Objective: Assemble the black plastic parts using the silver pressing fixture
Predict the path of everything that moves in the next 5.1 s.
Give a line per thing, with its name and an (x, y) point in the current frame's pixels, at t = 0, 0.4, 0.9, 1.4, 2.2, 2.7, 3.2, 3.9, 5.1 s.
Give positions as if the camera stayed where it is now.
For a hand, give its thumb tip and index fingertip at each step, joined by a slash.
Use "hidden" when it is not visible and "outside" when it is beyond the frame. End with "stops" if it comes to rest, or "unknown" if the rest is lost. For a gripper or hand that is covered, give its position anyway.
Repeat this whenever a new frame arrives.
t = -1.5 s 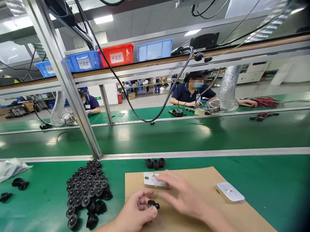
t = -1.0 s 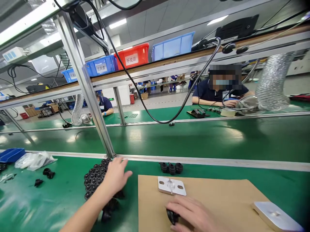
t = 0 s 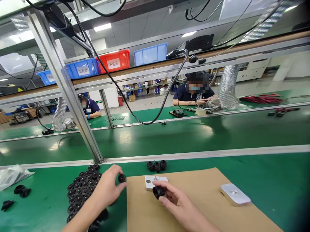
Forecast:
black plastic cap with stem: (158, 192) (159, 193) (157, 203) (157, 203) (159, 208) (157, 203) (159, 201) (174, 164) (170, 160)
black plastic cylindrical housing: (122, 179) (150, 203) (149, 204) (149, 204) (151, 207) (149, 203) (151, 199) (174, 168) (170, 164)
left hand: (122, 183)/(123, 178) (157, 213)/(151, 196) (156, 212)/(154, 197) (154, 211)/(155, 196) (157, 216)/(158, 200) (154, 211)/(152, 192) (147, 205)/(148, 188) (133, 210)/(142, 207) (130, 202)/(138, 189)
right hand: (159, 195)/(153, 185) (161, 197)/(155, 186) (162, 210)/(151, 198) (159, 208)/(151, 199) (161, 212)/(158, 208) (162, 209)/(157, 202) (162, 207)/(157, 199) (177, 167)/(172, 158) (159, 217)/(150, 206)

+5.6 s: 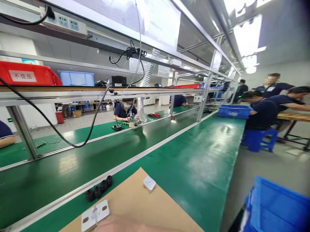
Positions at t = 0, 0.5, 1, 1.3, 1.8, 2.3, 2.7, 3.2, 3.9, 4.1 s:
black plastic cap with stem: outside outside (100, 225) outside outside outside outside outside outside outside

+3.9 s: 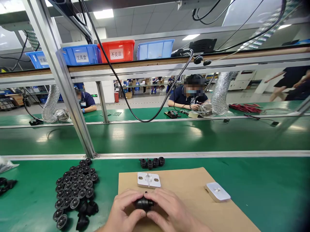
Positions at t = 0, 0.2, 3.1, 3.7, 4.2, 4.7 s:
black plastic cap with stem: (148, 204) (148, 206) (163, 162) (163, 155) (164, 158) (165, 162)
black plastic cylindrical housing: (139, 204) (140, 206) (162, 166) (163, 156) (164, 161) (165, 166)
left hand: (147, 213)/(147, 196) (147, 215)/(148, 198) (136, 210)/(138, 209) unknown
right hand: (150, 210)/(145, 199) (148, 207)/(152, 211) (165, 164)/(165, 162) (165, 159)/(167, 152) (156, 175)/(151, 167) outside/(67, 224)

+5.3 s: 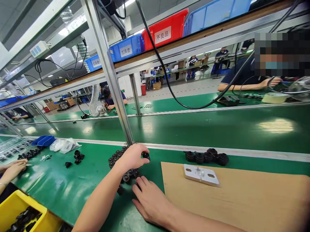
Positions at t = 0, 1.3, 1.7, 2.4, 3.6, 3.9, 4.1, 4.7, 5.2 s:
black plastic cylindrical housing: (145, 155) (185, 186) (193, 189) (193, 187) hidden hidden hidden (168, 162) (167, 152)
black plastic cap with stem: hidden (213, 194) (216, 192) (206, 187) hidden hidden hidden (169, 159) (168, 148)
left hand: (149, 161)/(150, 154) (191, 194)/(193, 185) (203, 198)/(198, 188) (205, 196)/(202, 185) unknown
right hand: (134, 200)/(135, 190) (219, 185)/(214, 188) (210, 188)/(211, 192) (214, 185)/(200, 181) unknown

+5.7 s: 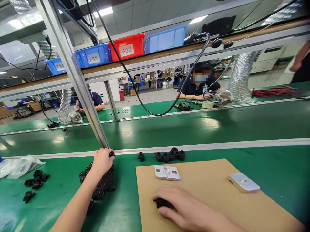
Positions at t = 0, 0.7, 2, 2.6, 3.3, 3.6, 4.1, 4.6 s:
black plastic cap with stem: (161, 203) (164, 181) (162, 185) (162, 184) (161, 184) (160, 178) (159, 173) (162, 174)
black plastic cylindrical housing: (111, 155) (155, 184) (154, 185) (154, 185) (154, 185) (153, 180) stops
left hand: (115, 157)/(116, 153) (159, 191)/(155, 185) (161, 191)/(162, 180) (159, 190)/(160, 179) (154, 187)/(159, 179) (154, 183)/(154, 174) (160, 184)/(155, 171) (157, 184)/(156, 172)
right hand: (165, 207)/(158, 204) (167, 183)/(160, 175) (164, 189)/(156, 181) (163, 188)/(159, 182) (162, 187)/(159, 185) (162, 184)/(158, 178) (160, 175)/(157, 171) (166, 173)/(158, 170)

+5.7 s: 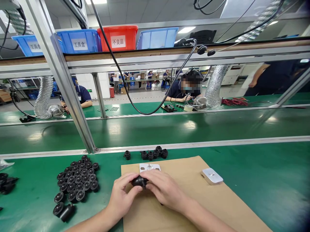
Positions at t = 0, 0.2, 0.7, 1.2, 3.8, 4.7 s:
black plastic cap with stem: (143, 182) (144, 181) (144, 183) (145, 183) (137, 156) (137, 156)
black plastic cylindrical housing: (136, 182) (137, 182) (137, 183) (137, 182) (137, 159) (137, 159)
black plastic cap with stem: (163, 200) (163, 200) (163, 200) (163, 200) (159, 182) (157, 183)
right hand: (149, 182)/(140, 177) (146, 184)/(141, 180) (148, 187)/(142, 179) (151, 185)/(143, 178) (160, 188)/(155, 182) (159, 188)/(153, 178)

